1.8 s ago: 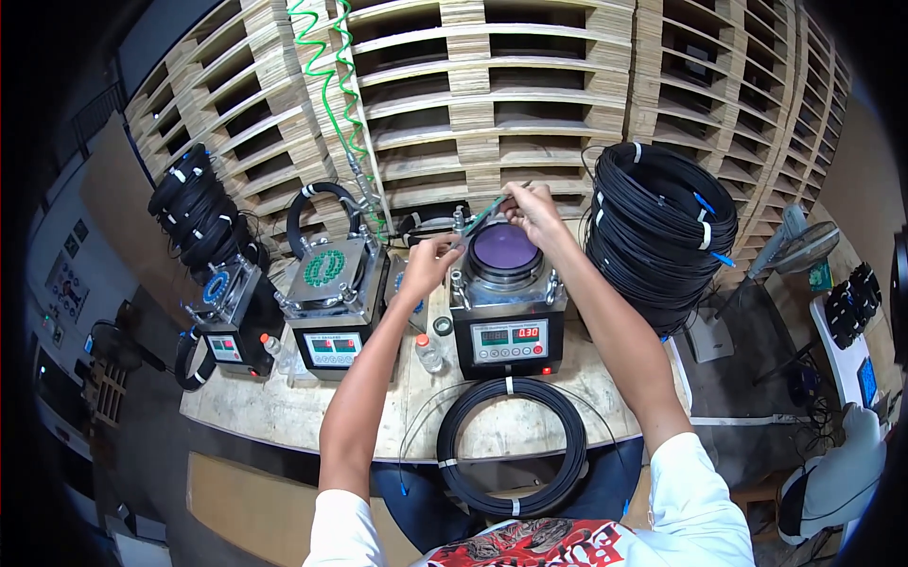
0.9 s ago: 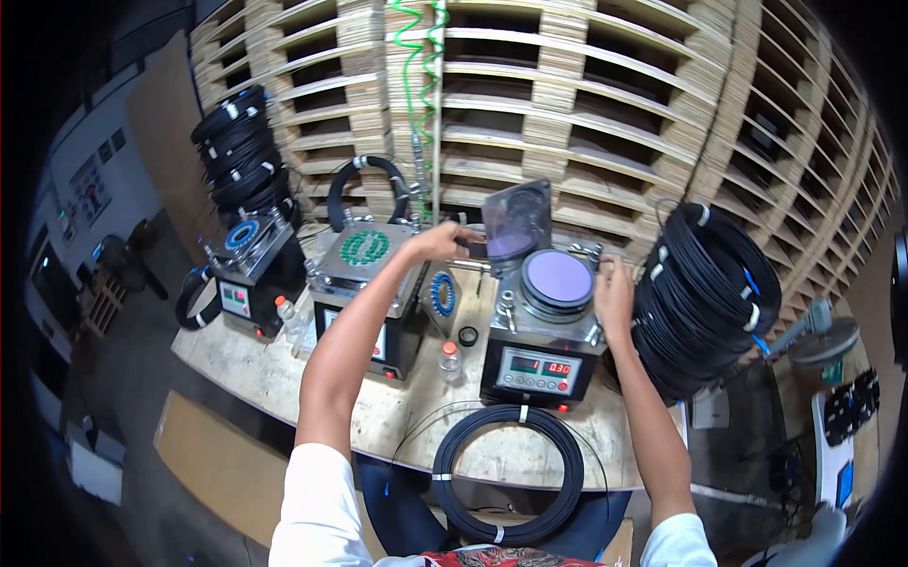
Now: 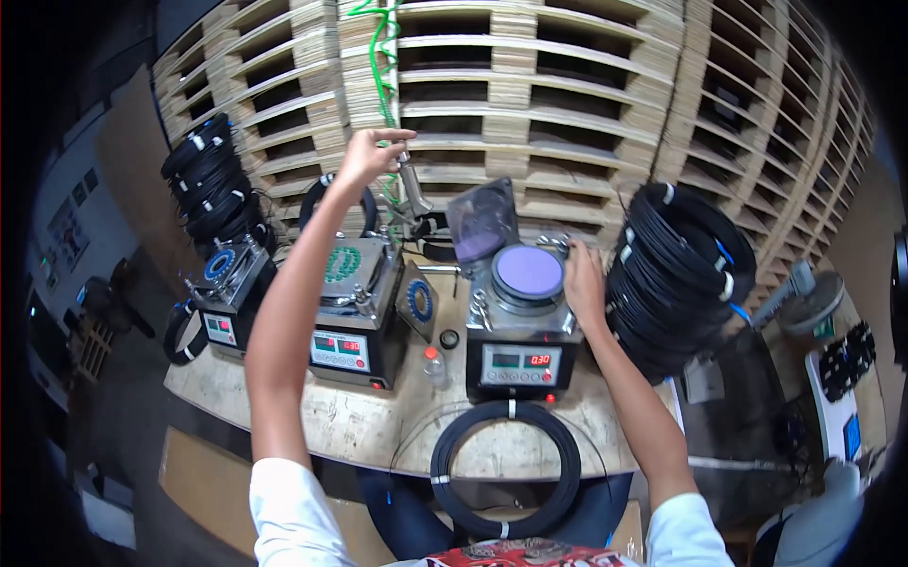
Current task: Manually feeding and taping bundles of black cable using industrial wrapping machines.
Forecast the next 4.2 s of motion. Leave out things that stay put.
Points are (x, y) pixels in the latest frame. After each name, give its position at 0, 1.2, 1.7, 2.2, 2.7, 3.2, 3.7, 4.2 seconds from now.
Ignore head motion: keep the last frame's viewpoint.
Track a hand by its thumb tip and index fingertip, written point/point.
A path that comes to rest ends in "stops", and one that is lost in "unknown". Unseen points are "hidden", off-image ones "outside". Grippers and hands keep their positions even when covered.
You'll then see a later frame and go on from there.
metal air gun on green hose: (411, 187) (563, 264) (579, 253) (552, 255) (525, 253) (547, 216) (568, 231) (605, 252)
purple polishing disc: (528, 269) (528, 269) (528, 269) (528, 269) (528, 269) (528, 269) (528, 269) (546, 278)
left hand: (409, 146)/(418, 136) (478, 250)/(469, 236) (474, 266)/(467, 240) (474, 269)/(464, 247) (472, 270)/(462, 259) (472, 272)/(466, 241) (475, 272)/(471, 244) (518, 286)/(529, 257)
right hand: (573, 260)/(574, 244) (548, 265)/(546, 249) (564, 251)/(565, 234) (538, 249)/(542, 232) (509, 251)/(514, 232) (533, 207)/(540, 191) (555, 221)/(556, 206) (590, 248)/(592, 229)

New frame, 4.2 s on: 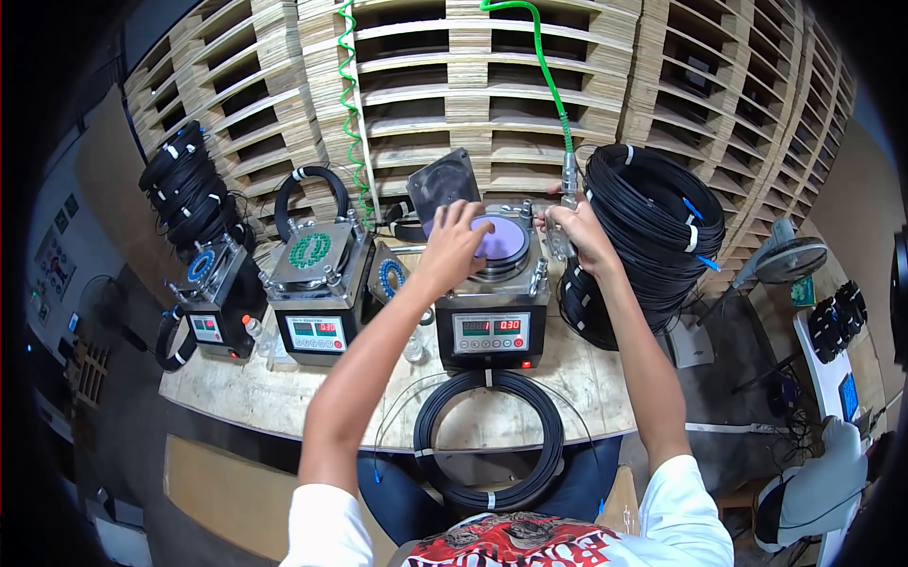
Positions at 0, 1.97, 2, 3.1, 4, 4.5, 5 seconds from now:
metal air gun on green hose: (563, 213) (514, 229) (513, 227) (575, 196) (465, 215) (336, 167) (348, 178)
purple polishing disc: (499, 238) (450, 242) (450, 242) (493, 239) stops
left hand: (482, 253)/(490, 224) (447, 225)/(453, 198) (448, 225)/(453, 198) (485, 261)/(500, 249) (445, 169)/(450, 189) (330, 115)/(345, 117) (348, 135)/(356, 135)
right hand: (548, 210)/(551, 192) (503, 222)/(508, 207) (502, 221)/(507, 207) (559, 190)/(566, 176) (489, 226)/(473, 224) (536, 230)/(530, 207) (542, 235)/(533, 211)

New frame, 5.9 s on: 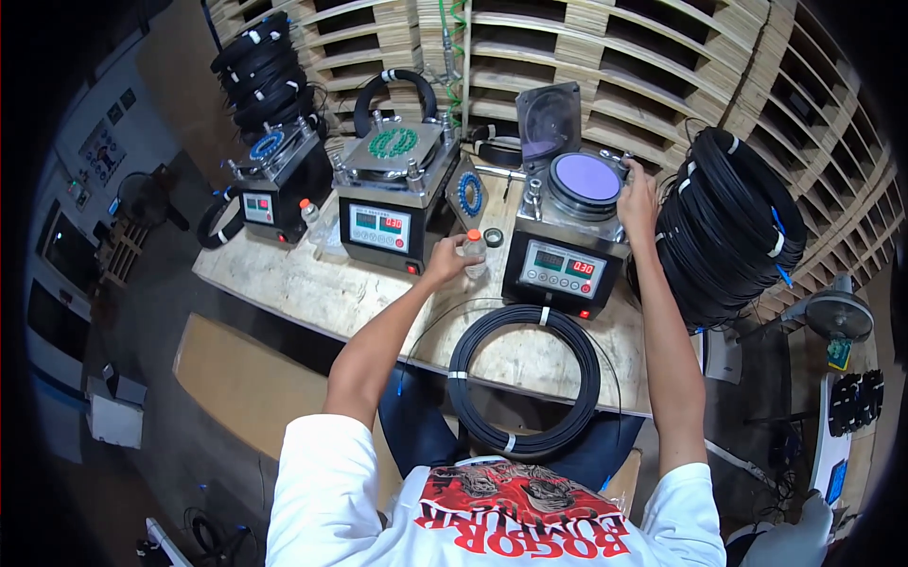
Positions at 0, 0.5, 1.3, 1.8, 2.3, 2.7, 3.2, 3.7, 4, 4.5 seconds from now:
clear bottle with orange cap: (474, 252) (537, 139) (623, 174) (587, 171) (601, 148) (604, 177) (617, 156) (536, 126) (476, 203) (476, 257)
left hand: (480, 258)/(468, 239) (550, 149)/(532, 135) (550, 139)/(545, 127) (538, 159)/(536, 131) (537, 164)/(536, 133) (535, 163)/(533, 131) (562, 148)/(551, 136) (540, 118)/(530, 113) (492, 206)/(470, 187) (491, 265)/(472, 239)
right hand: (626, 187)/(627, 159) (615, 193)/(616, 161) (634, 192)/(632, 159) (581, 156)/(584, 158) (599, 138)/(597, 137) (603, 166)/(601, 166) (612, 174)/(617, 149) (618, 152)/(615, 145) (633, 176)/(628, 162) (637, 181)/(631, 166)

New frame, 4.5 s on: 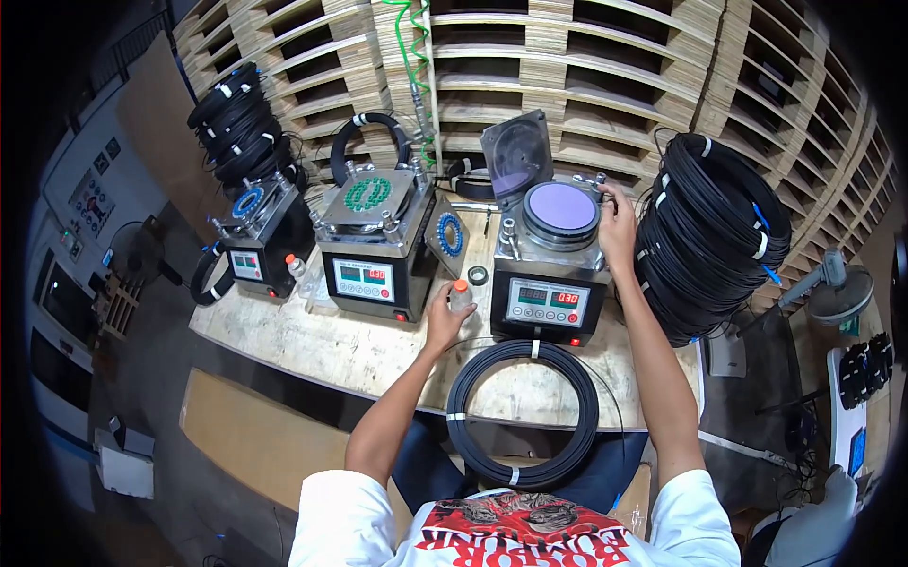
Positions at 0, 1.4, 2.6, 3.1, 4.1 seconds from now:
metal fixture plate with green connectors: (516, 153) (563, 176) (555, 210) stops
left hand: (476, 305)/(454, 281) (527, 177)/(510, 164) (514, 212)/(500, 199) (520, 165)/(516, 165) (517, 238)/(512, 199)
right hand: (611, 202)/(603, 188) (605, 179)/(607, 164) (597, 214)/(598, 210) (581, 181)/(579, 173) (600, 252)/(608, 216)

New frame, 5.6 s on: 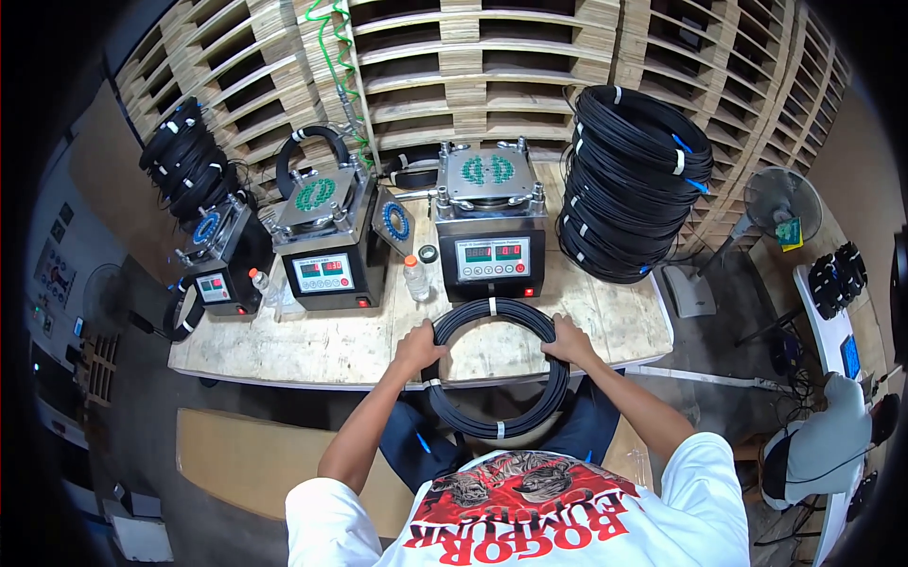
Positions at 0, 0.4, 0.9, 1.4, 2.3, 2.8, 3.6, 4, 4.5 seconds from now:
black cable coil with white tape: (495, 367) (460, 382) (311, 298) (298, 240) (288, 229) (263, 240) (256, 245) (269, 240) (309, 244)
left hand: (445, 348)/(429, 330) (415, 369)/(397, 350) (289, 278)/(275, 264) (273, 229)/(275, 221) (255, 251)/(263, 253) (277, 266)/(279, 264) (254, 280)/(260, 277) (248, 232)/(249, 225) (280, 187)/(287, 186)
right hand: (540, 349)/(558, 326) (517, 354)/(520, 316) (376, 245)/(369, 202) (370, 221)/(366, 191) (393, 269)/(390, 275) (291, 285)/(286, 292) (322, 291)/(321, 284) (368, 233)/(377, 226) (392, 162)/(394, 155)

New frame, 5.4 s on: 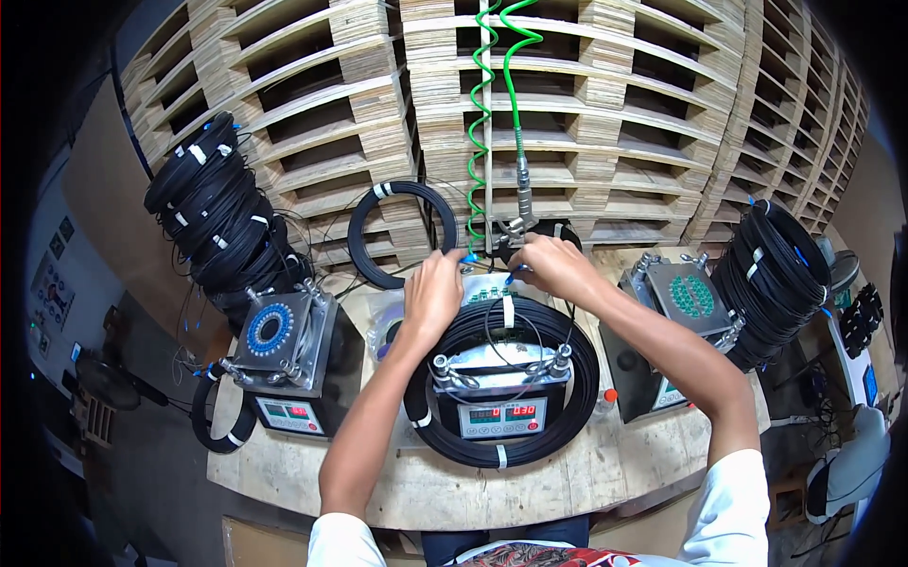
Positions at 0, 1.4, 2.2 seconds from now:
left hand: (453, 263)/(458, 254) (473, 270)/(465, 265) (482, 284)/(486, 282)

